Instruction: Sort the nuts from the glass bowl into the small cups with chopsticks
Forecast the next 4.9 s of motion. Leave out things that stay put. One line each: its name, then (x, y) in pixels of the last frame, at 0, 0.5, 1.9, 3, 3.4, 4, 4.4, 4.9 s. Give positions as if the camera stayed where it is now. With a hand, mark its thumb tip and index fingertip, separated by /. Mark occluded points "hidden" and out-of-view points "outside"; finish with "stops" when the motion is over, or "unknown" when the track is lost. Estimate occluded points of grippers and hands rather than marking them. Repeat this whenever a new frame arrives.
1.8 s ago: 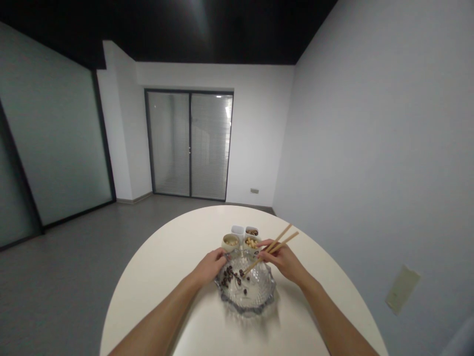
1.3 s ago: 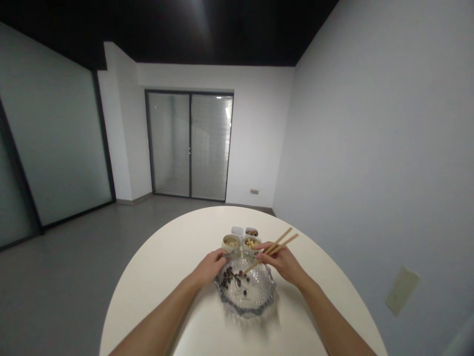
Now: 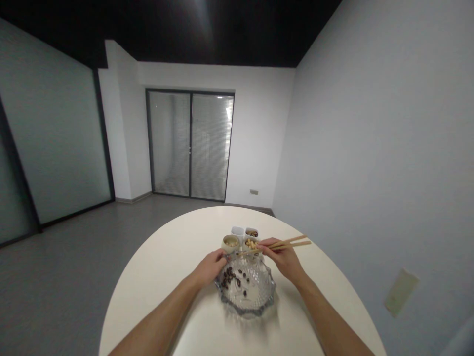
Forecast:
pair of wooden chopsticks: (280, 245) (267, 237) (274, 254) (278, 249) (284, 235) (269, 236) (279, 236) (272, 251)
small dark nut: (250, 250) (239, 233) hidden hidden hidden hidden hidden hidden
small dark nut: (248, 281) (248, 281) (247, 281) (244, 264) (249, 238) (240, 233) hidden hidden
right hand: (259, 246)/(258, 245) (254, 234)/(252, 233) (263, 255)/(262, 255) (265, 248)/(264, 247) (267, 233)/(266, 232) (258, 233)/(256, 231) (265, 232)/(264, 232) (262, 250)/(259, 249)

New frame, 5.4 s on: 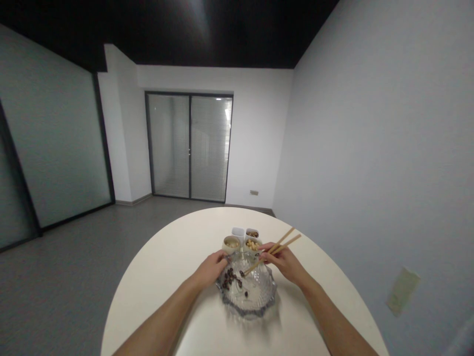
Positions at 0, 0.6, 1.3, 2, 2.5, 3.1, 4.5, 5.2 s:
pair of wooden chopsticks: (270, 253) (273, 252) (273, 232) (270, 233) (266, 237) (270, 239) (260, 265) (265, 261)
small dark nut: (244, 275) (243, 269) (244, 231) (241, 231) (241, 233) hidden hidden hidden
right hand: (261, 254)/(257, 250) (262, 252)/(259, 250) (261, 228)/(259, 228) (259, 231)/(257, 231) (256, 237)/(252, 236) (259, 237)/(256, 236) (249, 267)/(250, 267) (257, 262)/(256, 262)

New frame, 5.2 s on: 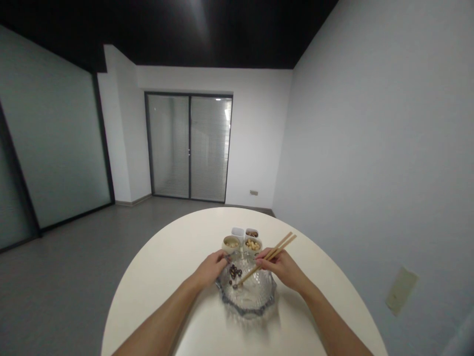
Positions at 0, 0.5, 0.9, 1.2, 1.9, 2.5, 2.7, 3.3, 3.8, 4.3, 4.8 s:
pair of wooden chopsticks: (265, 260) (266, 260) (266, 262) (267, 260) (264, 264) (262, 263) (262, 264) (270, 255) (273, 234) (272, 237) (273, 240)
small dark nut: hidden hidden hidden hidden hidden hidden (227, 279) (232, 265) (242, 232) (242, 234) hidden
right hand: (256, 261)/(256, 261) (255, 264)/(255, 264) (254, 264)/(254, 262) (254, 265)/(254, 264) (252, 267)/(252, 267) (249, 267)/(248, 266) (248, 266)/(247, 265) (255, 258)/(254, 256) (259, 231)/(258, 230) (260, 234)/(258, 233) (260, 237)/(258, 236)

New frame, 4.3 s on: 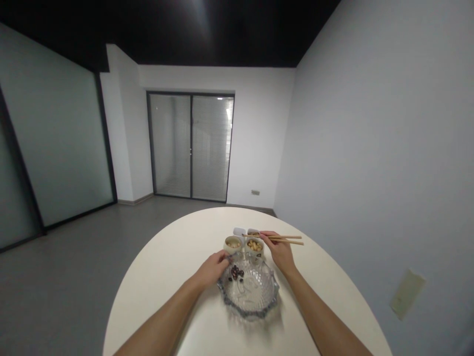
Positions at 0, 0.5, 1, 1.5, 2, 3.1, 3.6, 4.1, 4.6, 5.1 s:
pair of wooden chopsticks: (274, 237) (275, 241) (269, 250) (263, 252) (261, 255) (265, 253) (267, 251) (267, 251) (261, 256) (260, 258)
right hand: (262, 235)/(260, 234) (262, 238)/(259, 236) (258, 251)/(258, 251) (252, 254)/(252, 254) (252, 255)/(252, 255) (253, 256)/(253, 254) (256, 252)/(255, 250) (255, 253)/(255, 252) (248, 262)/(248, 261) (247, 263)/(246, 261)

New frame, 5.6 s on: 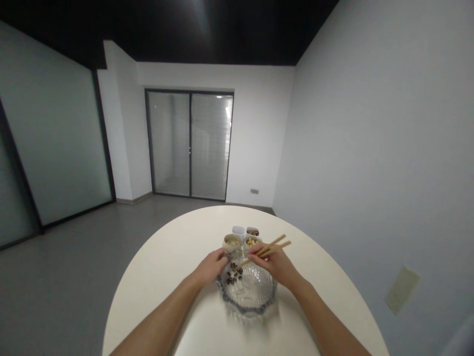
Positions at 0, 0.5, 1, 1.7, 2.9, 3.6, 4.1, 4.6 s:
pair of wooden chopsticks: (263, 252) (276, 229) (266, 232) (268, 248) (280, 235) (271, 232) (271, 248) (267, 252)
small dark nut: (236, 266) (243, 231) hidden hidden hidden hidden hidden hidden
right hand: (250, 256)/(249, 255) (261, 227)/(261, 227) (255, 229)/(255, 230) (254, 249)/(254, 249) (263, 233)/(264, 232) (258, 229)/(258, 229) (260, 249)/(261, 250) (255, 254)/(255, 255)

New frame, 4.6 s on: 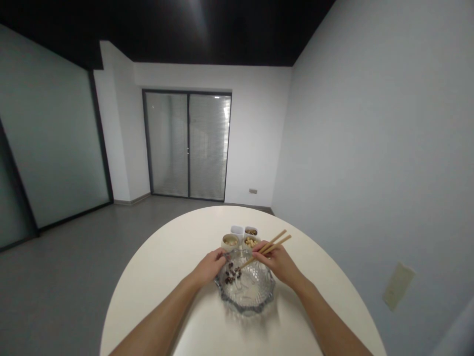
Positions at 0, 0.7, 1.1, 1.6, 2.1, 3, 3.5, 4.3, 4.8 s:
pair of wooden chopsticks: (264, 251) (275, 232) (264, 234) (278, 239) (258, 250) (258, 251) (277, 235) (268, 237) (265, 240)
small dark nut: (238, 269) (241, 231) hidden hidden hidden hidden hidden hidden hidden
small dark nut: hidden hidden hidden hidden hidden (230, 264) (240, 230) (239, 229) hidden
right hand: (253, 254)/(253, 254) (260, 228)/(260, 227) (252, 233)/(250, 233) (261, 239)/(260, 239) (245, 253)/(245, 253) (245, 255)/(245, 251) (260, 233)/(260, 233) (256, 235)/(253, 234) (254, 239)/(250, 238)

